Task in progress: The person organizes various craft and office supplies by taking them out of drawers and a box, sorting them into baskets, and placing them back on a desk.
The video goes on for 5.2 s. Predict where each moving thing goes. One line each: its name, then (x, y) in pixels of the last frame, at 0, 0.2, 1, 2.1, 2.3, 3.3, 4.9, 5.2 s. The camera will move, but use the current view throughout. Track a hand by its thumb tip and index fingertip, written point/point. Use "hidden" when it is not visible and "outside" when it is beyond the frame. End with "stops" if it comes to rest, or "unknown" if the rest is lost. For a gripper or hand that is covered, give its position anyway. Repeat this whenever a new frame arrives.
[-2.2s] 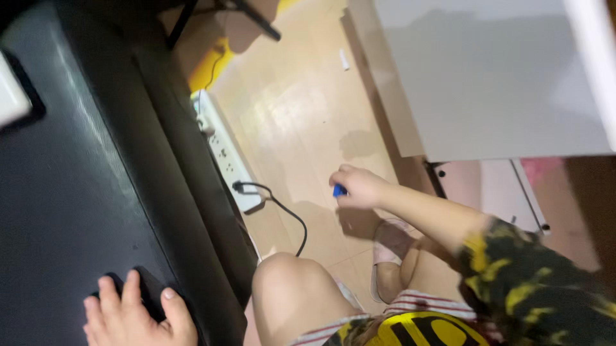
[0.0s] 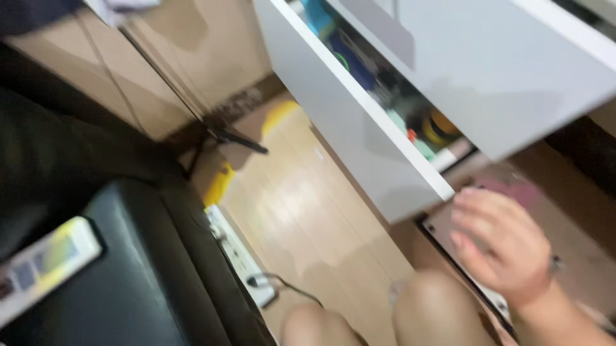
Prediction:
white drawer full of assorted tools: (351, 120) (350, 114) (338, 63) (288, 93) (255, 113) outside hidden hidden
white drawer with scissors tray: (491, 62) (491, 62) (491, 62) (491, 62) (491, 62) (344, 5) hidden hidden
right hand: (456, 243)/(454, 222) (425, 212)/(424, 163) (398, 199)/(400, 166) (346, 267)/(345, 260) (424, 132)/(420, 122) (441, 162)/(454, 164) outside unknown

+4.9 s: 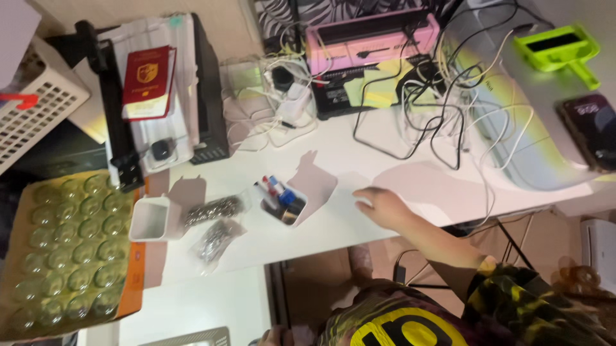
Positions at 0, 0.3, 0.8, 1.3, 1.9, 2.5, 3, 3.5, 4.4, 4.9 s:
green sticky note pad: hidden (422, 101) (430, 110) (363, 192) (345, 208) (353, 209) (350, 194) (350, 214) (361, 206) (355, 203)
bunch of yellow and green sticky notes: (373, 89) (373, 89) (373, 89) (373, 89) (358, 93) (359, 98) (347, 136) (345, 198) (361, 202) (354, 200)
right hand: (358, 210)/(354, 200) (403, 152)/(409, 132) (414, 136)/(421, 121) (372, 152)/(365, 149) (359, 97)/(370, 77) (371, 119)/(370, 94) (368, 140)/(359, 133) (370, 230)/(350, 201) (372, 214)/(361, 189) (369, 215)/(359, 184)

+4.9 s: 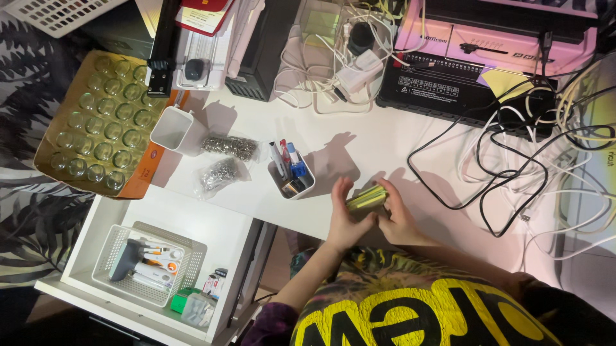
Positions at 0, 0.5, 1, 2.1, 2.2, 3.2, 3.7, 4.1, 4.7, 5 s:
green sticky note pad: (367, 201) (364, 204) (372, 197) (335, 206) (334, 207) (340, 200) (344, 194) (343, 204) (341, 199) (366, 209)
purple and yellow sticky notes: (505, 84) (505, 84) (505, 84) (505, 84) (497, 79) (486, 77) (378, 204) (371, 212) (354, 215) (367, 216)
left hand: (376, 222)/(342, 185) (361, 205)/(355, 194) (358, 200)/(346, 187) (331, 218)/(333, 205) (329, 219)/(331, 204) (336, 212)/(336, 196) (350, 209)/(346, 196) (357, 220)/(354, 207) (353, 219)/(342, 207) (371, 228)/(357, 213)
right hand: (375, 220)/(382, 185) (378, 216)/(369, 197) (376, 213)/(370, 183) (457, 99)/(471, 78) (455, 99)/(467, 80) (485, 98)/(481, 94) (394, 203)/(376, 192) (398, 198)/(392, 193) (382, 217)/(377, 201) (387, 224)/(379, 198)

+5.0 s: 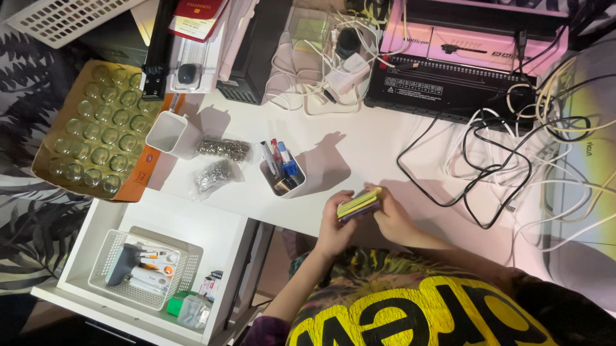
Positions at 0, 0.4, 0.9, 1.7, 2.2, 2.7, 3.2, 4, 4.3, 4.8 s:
green sticky note pad: (357, 203) (361, 204) (353, 198) (346, 196) (330, 183) (331, 183) (308, 192) (330, 220) (365, 195) (360, 209)
purple and yellow sticky notes: (359, 210) (363, 210) (354, 203) (348, 200) (332, 191) (334, 189) (314, 204) (331, 241) (358, 218) (348, 227)
clear plastic note holder: (308, 32) (308, 32) (308, 32) (308, 32) (308, 32) (319, 29) (357, 182) (342, 209) (333, 231) (345, 231)
left hand: (362, 221)/(349, 206) (355, 222)/(343, 195) (354, 217)/(333, 192) (348, 218)/(337, 203) (337, 205)/(324, 201) (337, 204)/(324, 196) (319, 219)/(308, 207) (333, 258)/(321, 233) (344, 264)/(317, 212) (356, 265)/(335, 213)
right hand: (379, 217)/(370, 192) (368, 213)/(370, 195) (370, 210)/(367, 191) (373, 179)/(358, 163) (327, 54)/(326, 32) (332, 44)/(337, 43) (387, 202)/(386, 195) (347, 252)/(352, 220) (373, 228)/(382, 204) (359, 230)/(362, 210)

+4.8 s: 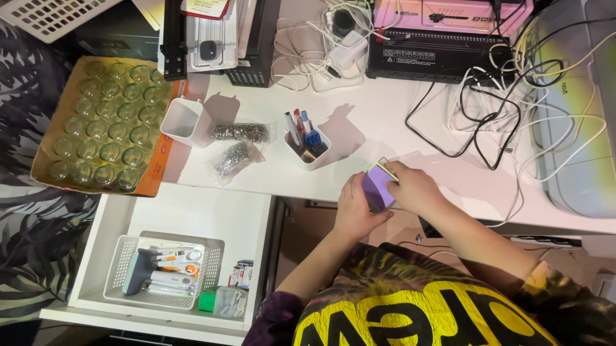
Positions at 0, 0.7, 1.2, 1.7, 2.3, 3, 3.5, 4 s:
purple and yellow sticky notes: (378, 187) (382, 185) (378, 182) (361, 170) (358, 159) stops
clear plastic note holder: (375, 192) (382, 188) (379, 184) (362, 172) (360, 158) stops
tangle of black and white cables: (479, 108) (479, 108) (479, 108) (479, 108) (479, 108) (476, 91) (467, 91) (458, 90)
left hand: (392, 221)/(364, 177) (398, 222)/(369, 178) (392, 219)/(364, 178) (366, 204)/(329, 170) (343, 194)/(316, 180) (346, 214)/(323, 204) (337, 230)/(319, 223) (307, 227)/(291, 221)
right hand: (388, 189)/(387, 172) (391, 198)/(396, 186) (382, 205)/(382, 176) (402, 229)/(400, 207) (478, 184)/(511, 159) (484, 119)/(488, 124) unknown

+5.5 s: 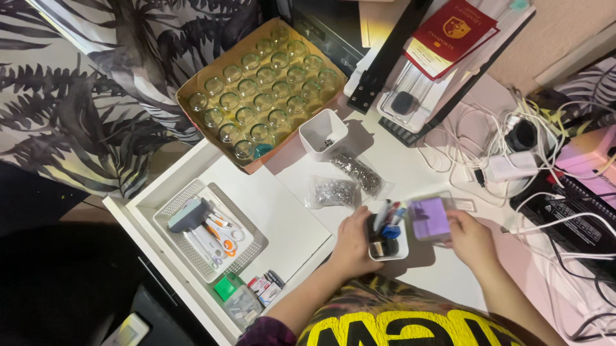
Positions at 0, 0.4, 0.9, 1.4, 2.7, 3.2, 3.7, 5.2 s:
purple and yellow sticky notes: (429, 217) (396, 206) (395, 207) (395, 207) (395, 207) (395, 207) (395, 207) hidden
clear plastic note holder: (430, 219) (397, 208) (398, 209) (398, 209) (398, 209) (398, 209) (398, 209) hidden
white cup of markers: (387, 235) (368, 229) (366, 228) (366, 228) (366, 228) (366, 228) (366, 228) hidden
squarish bag of silver metal parts: (333, 192) (333, 192) (333, 192) (334, 195) (319, 138) (318, 136) (318, 136) hidden
long bag of dark metal parts: (357, 172) (357, 172) (357, 172) (347, 167) (327, 127) (328, 126) (328, 126) hidden
left hand: (384, 265)/(370, 216) (380, 264)/(343, 218) (325, 214)/(314, 184) (321, 211)/(318, 191) (312, 167)/(307, 151) (313, 185)/(300, 168) (313, 186)/(304, 171) outside
right hand: (451, 229)/(443, 222) (415, 209)/(413, 201) (381, 177)/(379, 167) (357, 182)/(355, 163) (321, 160)/(333, 116) outside outside unknown

